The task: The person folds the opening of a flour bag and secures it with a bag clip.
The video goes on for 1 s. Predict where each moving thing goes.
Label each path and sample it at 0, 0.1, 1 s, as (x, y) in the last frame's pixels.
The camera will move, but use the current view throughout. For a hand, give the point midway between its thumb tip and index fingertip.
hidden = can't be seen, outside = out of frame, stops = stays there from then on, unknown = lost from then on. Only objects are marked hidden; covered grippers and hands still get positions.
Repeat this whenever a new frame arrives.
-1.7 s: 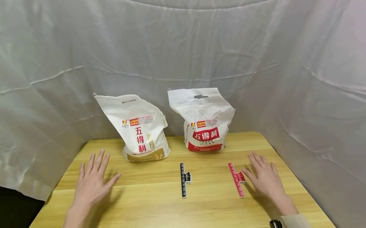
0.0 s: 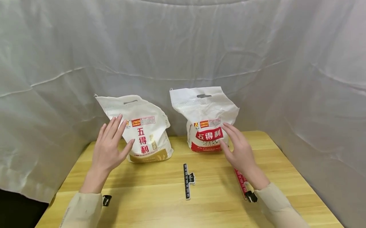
left hand: (131, 131) (131, 127) (136, 110)
right hand: (222, 134) (217, 131) (191, 122)

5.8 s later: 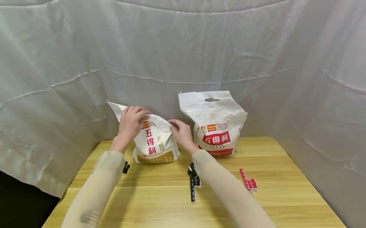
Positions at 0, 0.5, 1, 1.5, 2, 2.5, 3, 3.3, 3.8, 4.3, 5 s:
right hand: (170, 123) (170, 124) (170, 125) (171, 125) (171, 125) (172, 126) (177, 128) (181, 131) (188, 142) (193, 154) (194, 172)

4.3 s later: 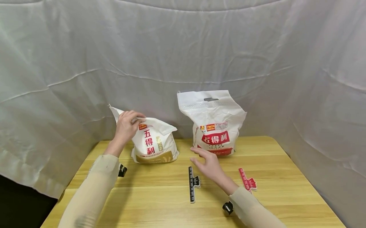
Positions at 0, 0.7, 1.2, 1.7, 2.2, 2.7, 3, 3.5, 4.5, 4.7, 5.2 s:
black bag clip: (192, 184) (192, 184) (192, 183) (193, 184) (193, 182) (193, 180) (193, 178) (192, 174) (186, 163) (184, 158) (179, 150)
right hand: (192, 154) (193, 172) (195, 179) (196, 181) (196, 179) (196, 177) (195, 175) (195, 170) (190, 160) (189, 157) (184, 148)

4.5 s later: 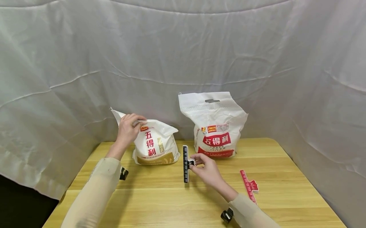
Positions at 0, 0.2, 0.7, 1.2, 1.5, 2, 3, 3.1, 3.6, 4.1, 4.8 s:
black bag clip: (187, 164) (185, 160) (180, 151) (177, 142) (175, 136) (170, 129) (163, 119) (162, 119) (161, 121) (160, 123) (160, 125)
right hand: (191, 162) (190, 159) (185, 150) (182, 140) (181, 134) (175, 128) (168, 119) (167, 119) (165, 120) (164, 122) (165, 124)

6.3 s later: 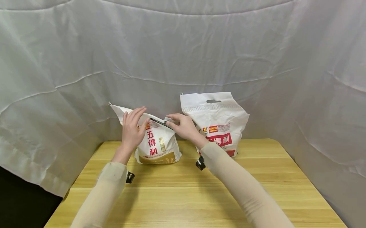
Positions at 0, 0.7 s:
right hand: (168, 120) (179, 121)

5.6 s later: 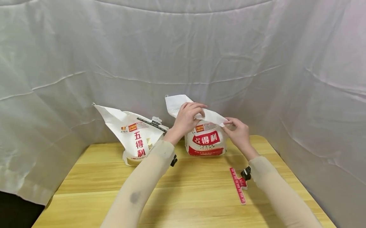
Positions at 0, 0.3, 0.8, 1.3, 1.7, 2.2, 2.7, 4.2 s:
right hand: (224, 125) (224, 124) (226, 120) (226, 120) (225, 120) (228, 121) (235, 128) (240, 176)

